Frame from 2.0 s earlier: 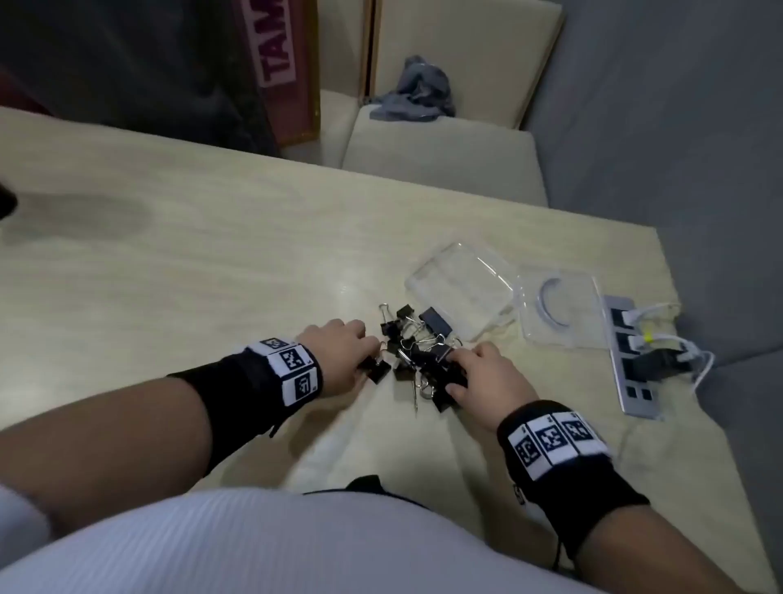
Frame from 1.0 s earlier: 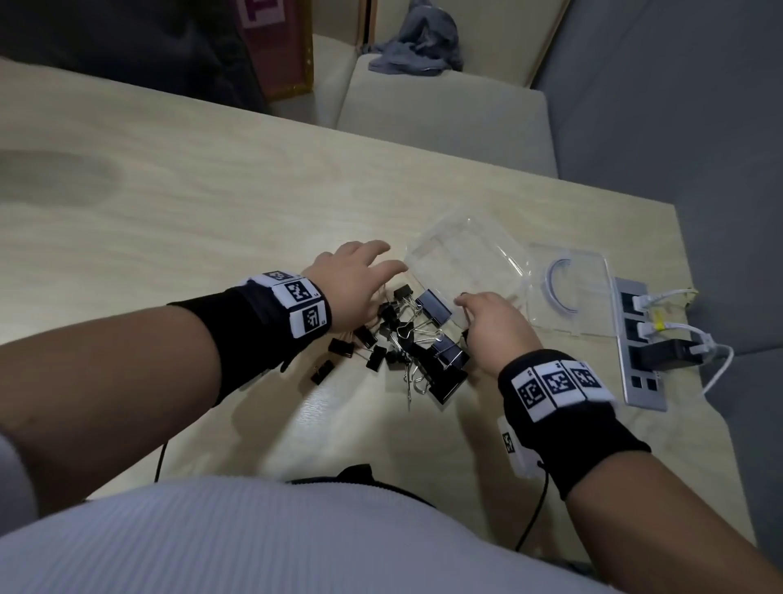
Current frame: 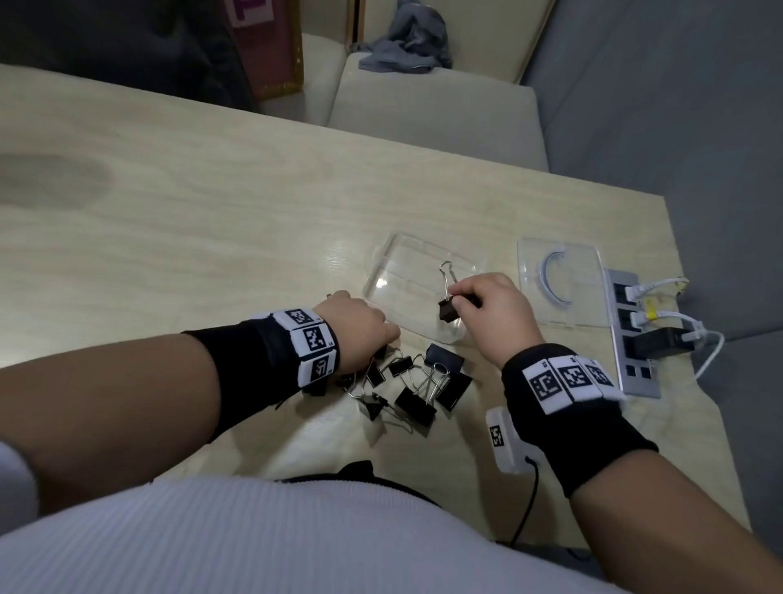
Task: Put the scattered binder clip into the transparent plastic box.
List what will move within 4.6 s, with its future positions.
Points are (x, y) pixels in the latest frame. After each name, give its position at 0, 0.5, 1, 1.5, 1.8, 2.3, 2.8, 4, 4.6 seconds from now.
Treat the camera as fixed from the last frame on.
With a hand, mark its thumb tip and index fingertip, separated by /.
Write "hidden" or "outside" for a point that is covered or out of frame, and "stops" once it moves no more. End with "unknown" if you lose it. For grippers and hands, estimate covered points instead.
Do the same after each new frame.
large black binder clip: hidden (397, 285) (392, 290) (392, 290) (392, 290) (392, 290) (392, 290) (393, 305) (388, 301)
large black binder clip: (453, 391) (453, 391) (450, 391) (456, 390) (477, 379) (472, 310) (456, 312) stops
large black binder clip: (415, 408) (415, 408) (415, 408) (423, 395) (409, 397) (400, 386) (400, 386) (409, 381) (434, 280)
left hand: (373, 346)/(386, 334) (405, 275)/(397, 257) (394, 390)/(405, 377) (372, 461)/(417, 432) (403, 417)/(397, 392) (384, 385)/(383, 370) (400, 284)/(410, 264) (385, 295)/(391, 288) (386, 301)/(382, 276)
right hand: (462, 295)/(450, 287) (466, 300)/(448, 288) (454, 401)/(439, 373) (444, 404)/(448, 364) (460, 380)/(463, 361) (455, 312)/(463, 308) (458, 328)/(456, 309) (417, 400)/(397, 373) (426, 303)/(398, 272)

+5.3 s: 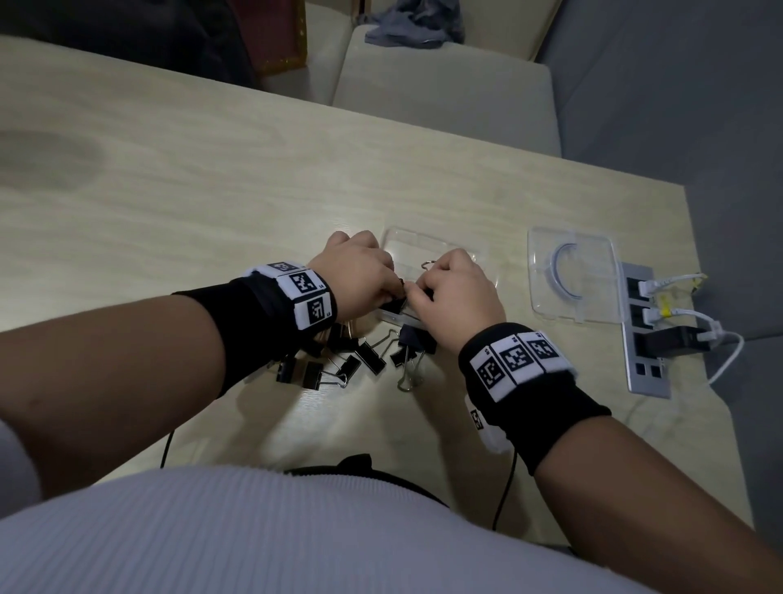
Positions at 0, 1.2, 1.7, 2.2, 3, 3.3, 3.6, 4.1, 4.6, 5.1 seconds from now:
large black binder clip: (427, 291) (379, 290) hidden hidden (377, 284) stops
large black binder clip: (417, 339) (417, 339) (417, 339) (416, 339) (439, 298) (434, 268) stops
small black binder clip: (401, 356) (401, 356) (401, 356) (401, 356) (401, 356) (401, 356) (401, 356) (427, 378) (440, 314) (423, 379)
small black binder clip: hidden hidden (341, 343) (341, 343) (341, 343) (344, 345) (346, 342) (347, 341) (339, 308) (345, 325)
left hand: (394, 295)/(400, 293) (389, 279)/(390, 263) (389, 306)/(400, 289) (384, 310)/(394, 288) (331, 373)/(342, 334) (333, 377)/(351, 336) (344, 352)/(357, 323) (342, 355)/(357, 326) (348, 323)/(341, 309) (353, 300)/(347, 297)
right hand: (409, 282)/(415, 298) (419, 316)/(427, 273) (435, 319)/(431, 310) (418, 387)/(411, 340) (418, 308)/(436, 292) (430, 297)/(440, 277) (422, 367)/(414, 350) (418, 383)/(422, 368) (437, 309)/(434, 306) (411, 336)/(416, 339)

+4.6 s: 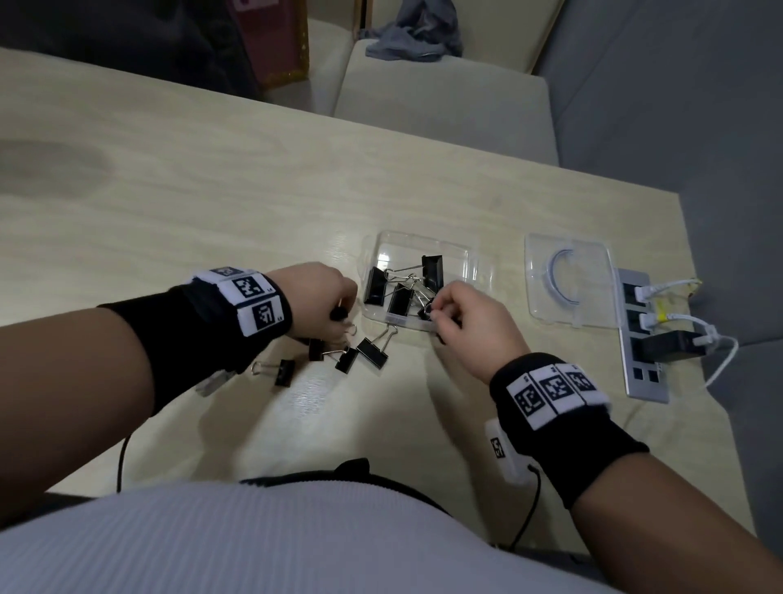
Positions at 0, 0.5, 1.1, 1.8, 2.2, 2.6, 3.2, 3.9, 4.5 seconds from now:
large black binder clip: (432, 272) (432, 272) (438, 263) (412, 269) (437, 307) (435, 305) (433, 308) (448, 301) (448, 301)
small black binder clip: (438, 318) (421, 383) (421, 383) (421, 383) (421, 383) (421, 383) (421, 383) hidden hidden
small black binder clip: (339, 312) (345, 329) (345, 329) (345, 329) (345, 329) (345, 329) (345, 329) (340, 334) (338, 320)
left hand: (347, 327)/(341, 314) (353, 304)/(347, 301) (400, 261)/(402, 238) (405, 252)/(407, 242) (414, 277)/(415, 277) (391, 278)/(388, 260) (387, 276)/(389, 264) (323, 366)/(347, 321) (342, 339)/(343, 320)
right hand: (435, 313)/(432, 311) (409, 341)/(415, 343) (437, 254)/(433, 245) (424, 262)/(418, 256) (447, 290)/(452, 292) (445, 289)/(442, 287) (438, 296)/(437, 291) (400, 362)/(377, 336) (402, 371)/(377, 361)

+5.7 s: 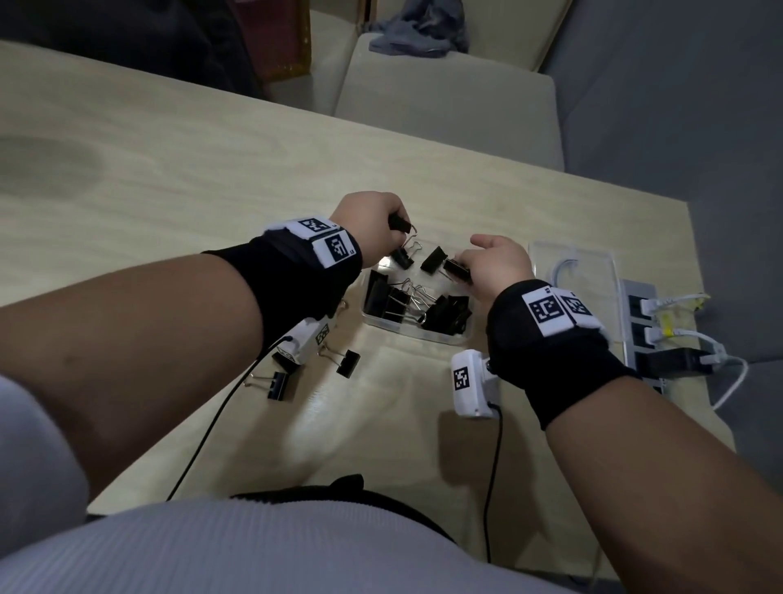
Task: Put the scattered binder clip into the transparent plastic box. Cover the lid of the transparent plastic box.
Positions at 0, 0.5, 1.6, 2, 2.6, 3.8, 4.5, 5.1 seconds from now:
transparent lid with handle: (577, 282) (577, 282) (577, 282) (577, 282) (577, 282) (577, 282) (577, 282) (549, 311)
small black binder clip: (347, 364) (347, 364) (412, 313) (457, 264) stops
small black binder clip: (278, 386) (278, 386) (278, 386) (278, 386) (278, 386) (241, 374) (318, 310) (382, 257)
small black binder clip: (400, 224) (415, 251) (415, 251) (415, 251) (415, 251) (415, 251) hidden hidden
small black binder clip: hidden (316, 318) (331, 315) (331, 286) (357, 225) (432, 252) stops
left hand: (401, 231)/(406, 225) (378, 234)/(394, 219) (324, 323)/(332, 312) (323, 295)/(329, 281) (347, 231)/(359, 214) (237, 390)/(252, 353) (386, 242)/(401, 219) (377, 344)/(393, 282)
right hand: (448, 254)/(460, 238) (431, 259)/(427, 249) (398, 319)/(401, 305) (455, 261)/(458, 249) (396, 352)/(390, 341) (369, 367)/(362, 357) (514, 332)/(532, 309) (516, 345)/(515, 342)

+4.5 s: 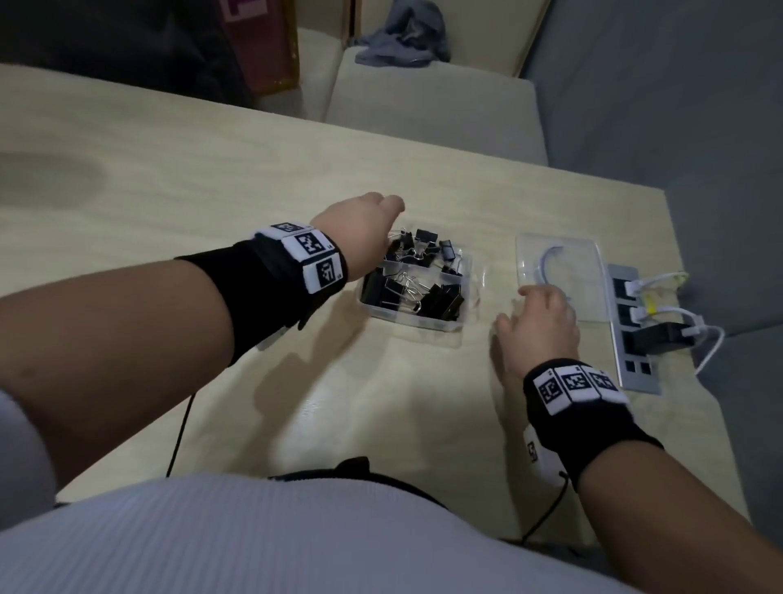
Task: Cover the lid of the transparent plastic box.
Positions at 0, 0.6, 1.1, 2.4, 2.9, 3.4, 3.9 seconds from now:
transparent lid with handle: (562, 277) (537, 294) (479, 218) (407, 274) (403, 277) stops
small black binder clip: (318, 301) (376, 249) hidden hidden hidden hidden hidden
left hand: (379, 233)/(391, 212) (375, 332)/(387, 273) (391, 259)/(378, 203) (356, 255)/(337, 266) (342, 256)/(327, 270) (354, 266)/(334, 278) (337, 266)/(329, 280)
right hand: (504, 315)/(521, 293) (508, 328)/(506, 325) (551, 231)/(546, 225) (463, 286)/(464, 276) (455, 286)/(458, 278) (450, 287)/(463, 269) (457, 286)/(459, 261)

